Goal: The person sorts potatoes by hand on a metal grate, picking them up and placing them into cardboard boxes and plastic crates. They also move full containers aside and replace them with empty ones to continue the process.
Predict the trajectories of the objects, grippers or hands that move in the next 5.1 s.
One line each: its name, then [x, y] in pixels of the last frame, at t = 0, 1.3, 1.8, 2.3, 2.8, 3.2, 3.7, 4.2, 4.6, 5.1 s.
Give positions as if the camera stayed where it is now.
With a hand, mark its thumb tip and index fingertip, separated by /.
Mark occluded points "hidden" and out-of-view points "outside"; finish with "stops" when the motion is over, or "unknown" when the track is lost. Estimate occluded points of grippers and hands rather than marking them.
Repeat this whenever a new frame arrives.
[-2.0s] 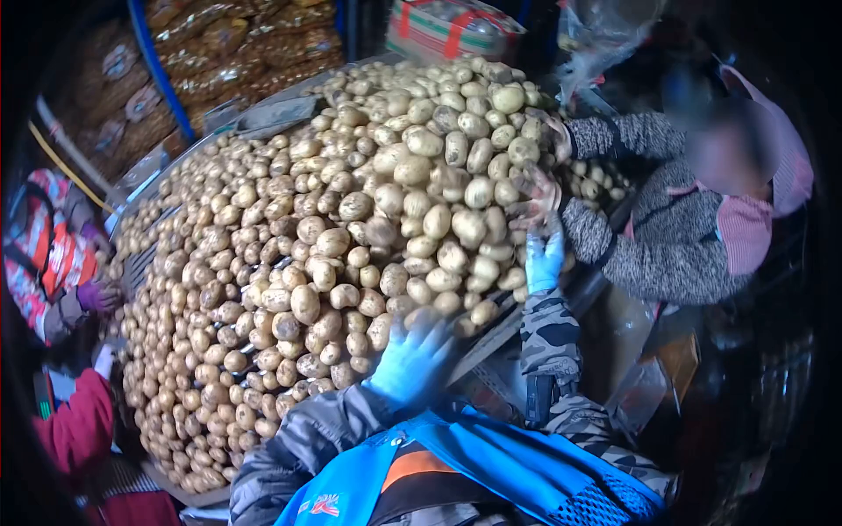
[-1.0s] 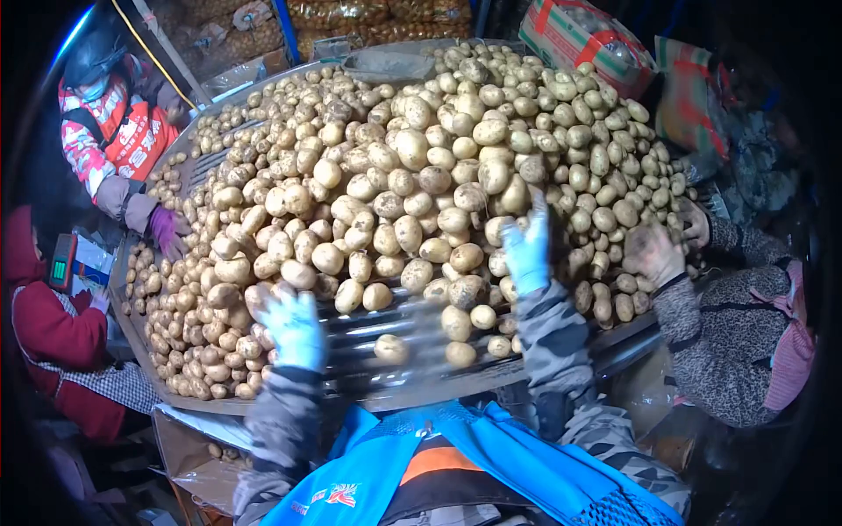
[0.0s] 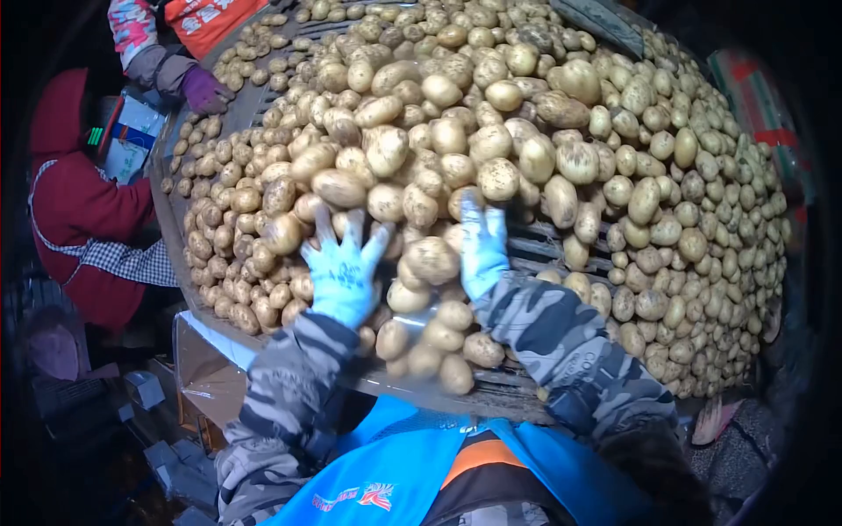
smooth oval potato: hidden hidden hidden hidden hidden hidden hidden [419, 387] [415, 398] [384, 377]
large yellow potato: hidden hidden hidden hidden hidden hidden hidden hidden [432, 343] [372, 323]
left hand: [372, 278]/[388, 233] [582, 391]/[600, 374] [473, 341]/[486, 311] [470, 256]/[463, 238] [498, 362]/[512, 332] [405, 423]/[409, 401] [391, 423]/[414, 378] [401, 358]/[420, 355] [395, 361]/[448, 334] [339, 345]/[388, 306]
right hand: [462, 198]/[476, 186] [679, 300]/[688, 283] [495, 211]/[525, 179] [677, 211]/[697, 166] [541, 103]/[545, 71] [595, 269]/[610, 203] [467, 348]/[450, 312] [538, 249]/[549, 194] [570, 275]/[572, 235] [566, 309]/[570, 275]

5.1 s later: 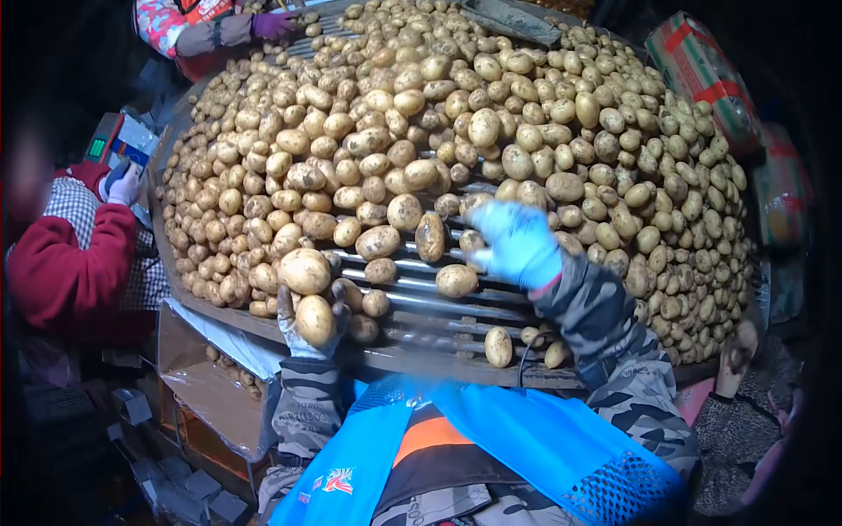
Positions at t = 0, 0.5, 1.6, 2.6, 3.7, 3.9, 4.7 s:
smooth oval potato: [314, 320] [257, 349] [302, 276] [241, 296] [257, 286] [258, 287] [229, 361]
large yellow potato: [304, 271] [242, 303] [291, 229] [235, 256] [257, 242] [255, 245] [216, 314]
brownish oval potato: [378, 242] [378, 242] [331, 248] [272, 276] [293, 269] [292, 269] [239, 335]
left hand: [277, 287]/[318, 258] [218, 315]/[250, 285] [266, 233]/[304, 211] [234, 245]/[273, 227] [239, 233]/[300, 221] [229, 237]/[288, 220] [200, 313]/[226, 291]
right hand: [468, 251]/[467, 221] [404, 289]/[391, 253] [347, 245]/[343, 233] [484, 186]/[481, 140] [353, 244]/[337, 202] [338, 252]/[317, 218] [314, 215]/[302, 225]

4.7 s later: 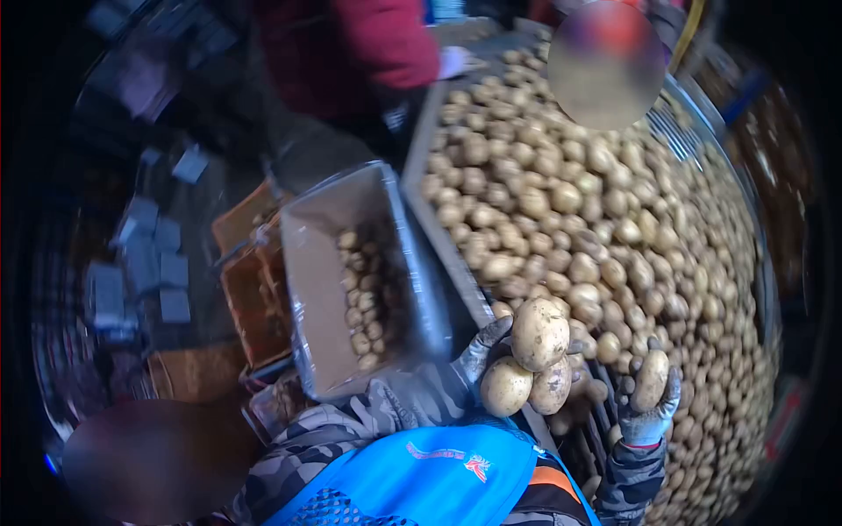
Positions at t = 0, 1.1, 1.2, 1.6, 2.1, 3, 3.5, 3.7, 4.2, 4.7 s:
long pale potato: [650, 381] [322, 313] [252, 323] hidden hidden hidden hidden hidden hidden hidden
dirt-spotted potato: hidden hidden hidden hidden hidden hidden hidden hidden [647, 364] [624, 422]
left hand: [524, 313]/[569, 329] [234, 385]/[249, 372] [234, 384]/[249, 372] [241, 374]/[250, 367] [387, 341]/[379, 307] [567, 348]/[601, 339] [591, 375]/[613, 366] [625, 258]/[650, 243] [640, 325]/[657, 310] [639, 235]/[640, 214]
right hand: [673, 369]/[646, 345] [321, 295]/[322, 282] [258, 307]/[268, 287] [389, 319]/[391, 304] [523, 393]/[515, 359] [647, 460]/[644, 430] [613, 418]/[640, 402] [628, 423]/[645, 406] [655, 396]/[644, 368] [647, 397]/[630, 380]

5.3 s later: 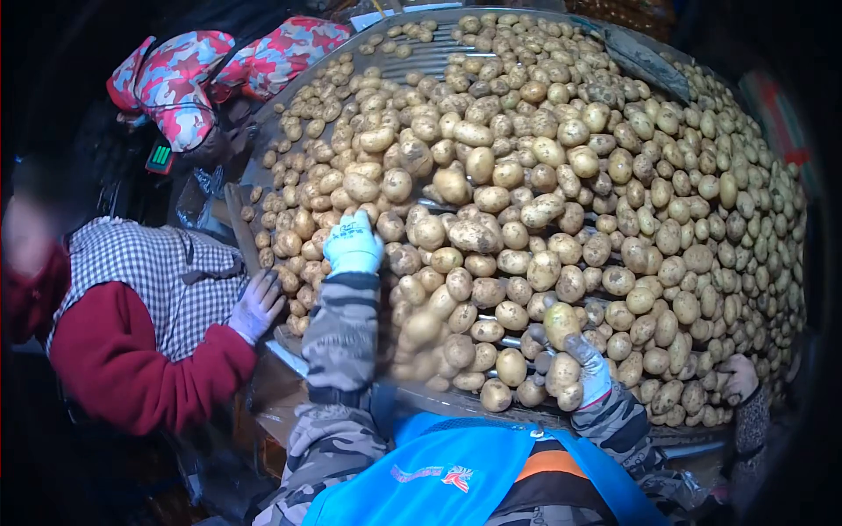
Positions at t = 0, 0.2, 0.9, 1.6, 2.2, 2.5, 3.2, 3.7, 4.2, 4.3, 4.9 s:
dirt-spotted potato: [563, 375] [561, 381] [480, 434] [409, 467] [412, 461] [400, 473] [358, 515] [326, 499] hidden hidden hidden
greenish-yellow potato: [562, 325] [560, 332] [382, 426] hidden hidden hidden hidden hidden hidden hidden hidden
left hand: [376, 224]/[363, 211] [371, 217]/[359, 205] [405, 448]/[394, 397] [228, 454]/[233, 444] [409, 490]/[398, 434] [399, 478]/[390, 454] [344, 517]/[348, 511] [319, 505]/[317, 497] [252, 446]/[244, 435] [289, 435]/[270, 420] [518, 420]/[541, 399]
right hand: [570, 338]/[543, 319] [571, 342]/[545, 328] [426, 454]/[396, 422] [381, 432]/[370, 426] [434, 477]/[416, 426] [412, 483]/[384, 464] [350, 497]/[344, 479] [369, 489]/[358, 466] [428, 460]/[425, 425] [469, 440]/[480, 395] [598, 358]/[602, 330]

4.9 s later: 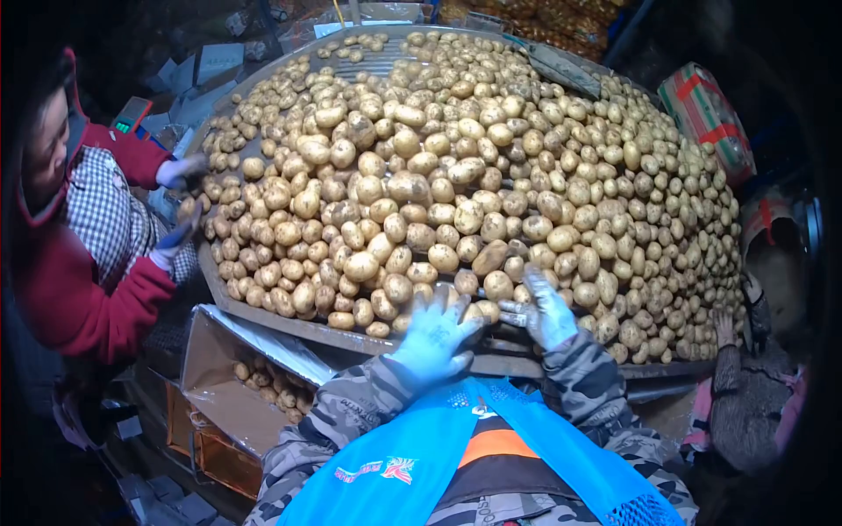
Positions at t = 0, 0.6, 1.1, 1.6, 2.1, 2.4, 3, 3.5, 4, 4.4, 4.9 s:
large mud-speckled potato: hidden hidden hidden hidden [529, 294] [530, 301] [508, 295] [362, 398] [310, 444] [314, 428] [315, 429]
round yellow potato: hidden hidden hidden hidden hidden hidden [394, 225] [296, 482] [245, 496] [199, 467] hidden
left hand: [465, 351]/[484, 322] [390, 221]/[382, 188] [518, 257]/[522, 221] [390, 131]/[379, 119] [515, 260]/[520, 242] [381, 199]/[370, 184] [403, 227]/[390, 214] [282, 491]/[277, 470] [244, 498]/[233, 493] [192, 475]/[197, 470] [262, 505]/[259, 494]
right hand: [531, 283]/[530, 268] [494, 276]/[483, 235] [562, 297]/[546, 279] [555, 279]/[531, 268] [555, 275]/[523, 273] [548, 281]/[519, 279] [533, 273]/[490, 280] [357, 371]/[337, 378] [298, 428]/[289, 428] [306, 411]/[298, 411] [308, 406]/[299, 411]

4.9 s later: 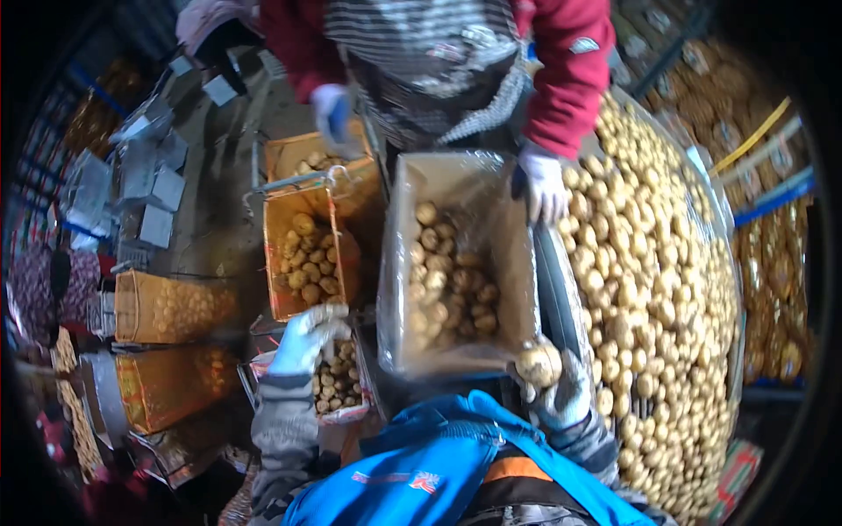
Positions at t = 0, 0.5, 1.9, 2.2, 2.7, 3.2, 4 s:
large mud-speckled potato: [537, 363] [598, 383] [616, 378] [619, 404] [608, 337] [637, 383] [585, 334]
left hand: [335, 322]/[344, 311] [525, 416]/[534, 389] [624, 363]/[623, 373] [640, 400]/[635, 395] [617, 315]/[624, 326] [642, 387]/[642, 367] [584, 326]/[589, 305]
right hand: [573, 352]/[541, 339] [639, 383]/[607, 364] [657, 405]/[671, 389] [646, 381]/[639, 363] [659, 381]/[645, 359] [655, 395]/[643, 369] [610, 371]/[613, 343]

